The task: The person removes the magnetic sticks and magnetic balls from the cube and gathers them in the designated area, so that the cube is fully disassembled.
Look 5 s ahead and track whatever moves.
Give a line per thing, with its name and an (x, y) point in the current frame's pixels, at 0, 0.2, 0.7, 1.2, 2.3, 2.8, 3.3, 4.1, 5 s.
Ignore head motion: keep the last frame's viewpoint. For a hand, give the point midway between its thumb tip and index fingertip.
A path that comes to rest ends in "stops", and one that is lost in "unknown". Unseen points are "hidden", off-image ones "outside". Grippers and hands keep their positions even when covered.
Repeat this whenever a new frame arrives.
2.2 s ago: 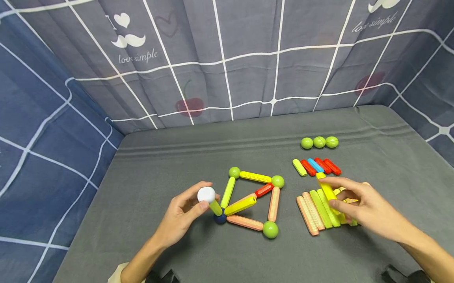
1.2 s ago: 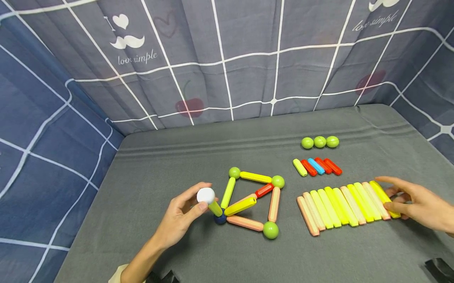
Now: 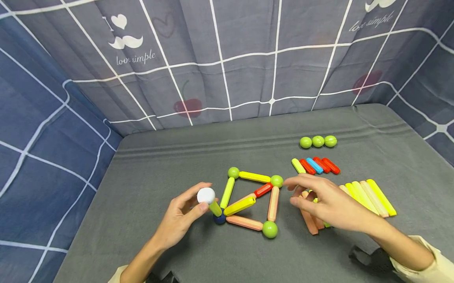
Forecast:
long yellow magnetic stick: (240, 205) (240, 205) (239, 207) (239, 207) (234, 206) (233, 203) (238, 203) (288, 206) (295, 215)
right hand: (285, 195) (259, 202) (241, 208) (244, 208) (232, 209) (229, 206) (231, 200) (282, 195) (293, 203)

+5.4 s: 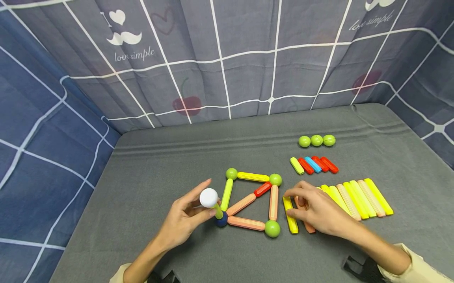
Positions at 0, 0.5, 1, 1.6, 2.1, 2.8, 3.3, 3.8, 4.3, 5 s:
white magnetic ball: (209, 198) (209, 199) (212, 200) (212, 200) (212, 201) (229, 188) (279, 149) (290, 143) (291, 143) (288, 141)
left hand: (211, 198) (215, 207) (217, 211) (215, 211) (215, 212) (215, 213) (216, 213) (222, 216) (224, 218) (225, 227)
right hand: (284, 208) (290, 208) (283, 201) (207, 204) (204, 205) (223, 191) (277, 150) (289, 141) stops

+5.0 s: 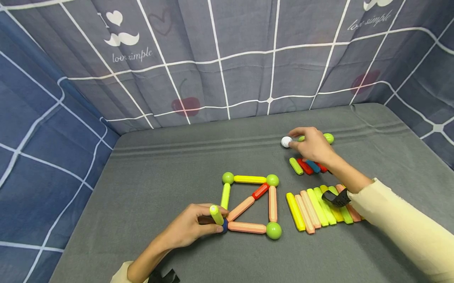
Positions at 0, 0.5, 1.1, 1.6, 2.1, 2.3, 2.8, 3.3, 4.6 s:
long lime magnetic stick: (216, 215) (217, 216) (213, 219) (216, 219) (226, 214) (237, 210) (284, 198) (357, 188) (387, 196)
long peach magnetic stick: (272, 204) (272, 201) (272, 199) (272, 199) (272, 199) (271, 201) (268, 206) (268, 205) (264, 199)
magnetic stick and ball frame: (241, 194) (239, 197) (240, 190) (240, 187) (239, 184) (237, 186) (235, 198) (235, 198) (231, 196)
right hand: (288, 140) (233, 192) (207, 222) (207, 213) (218, 206) (228, 201) (276, 185) (352, 175) (373, 177)

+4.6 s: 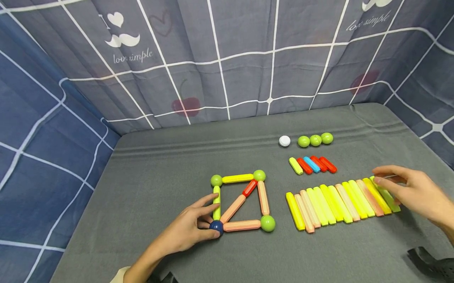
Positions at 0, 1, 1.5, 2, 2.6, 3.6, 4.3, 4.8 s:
green magnetic ball: (267, 223) (262, 213) (264, 215) (318, 158) (341, 136) stops
long peach magnetic stick: (263, 198) (256, 187) (257, 190) stops
long peach magnetic stick: (242, 226) (238, 217) stops
right hand: (373, 176) (256, 219) (259, 221) (316, 155) (341, 132) (307, 154) (250, 188) (252, 186)

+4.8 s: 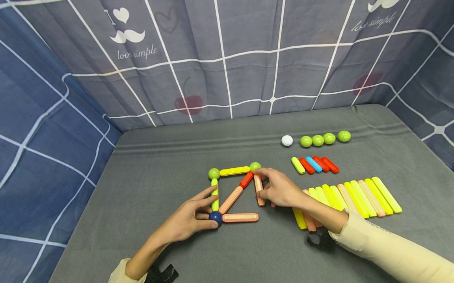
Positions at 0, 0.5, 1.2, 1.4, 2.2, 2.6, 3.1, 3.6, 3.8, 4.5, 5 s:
long peach magnetic stick: (259, 189) (261, 190) (279, 203) (288, 211) (289, 210) (286, 202) stops
long peach magnetic stick: (240, 217) (240, 217) (240, 217) (240, 217) (240, 217) (241, 216) (240, 218) (240, 222) (240, 223) (264, 213) (343, 199)
right hand: (254, 185) (257, 186) (274, 197) (282, 203) (274, 207) (247, 220) (246, 221) (238, 227) (240, 229) (261, 214) (338, 195)

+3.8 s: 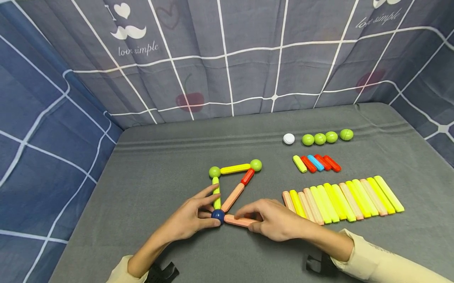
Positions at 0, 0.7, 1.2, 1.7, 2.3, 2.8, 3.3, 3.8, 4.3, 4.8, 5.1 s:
long peach magnetic stick: (241, 222) (266, 211) (346, 198) (401, 185) (395, 191) stops
magnetic stick and ball frame: (230, 185) (227, 185) (228, 184) (228, 184) (228, 185) (230, 186) (231, 186) (241, 187) (241, 187) (239, 188) (238, 194)
left hand: (219, 210) (218, 209) (219, 210) (218, 210) (220, 210) (225, 212) (225, 211) (237, 216) (236, 213) (231, 207) (226, 210)
right hand: (241, 227) (263, 212) (340, 194) (396, 175) (398, 183) (396, 178) (379, 180) (303, 205) (250, 224) (250, 225) (251, 227)

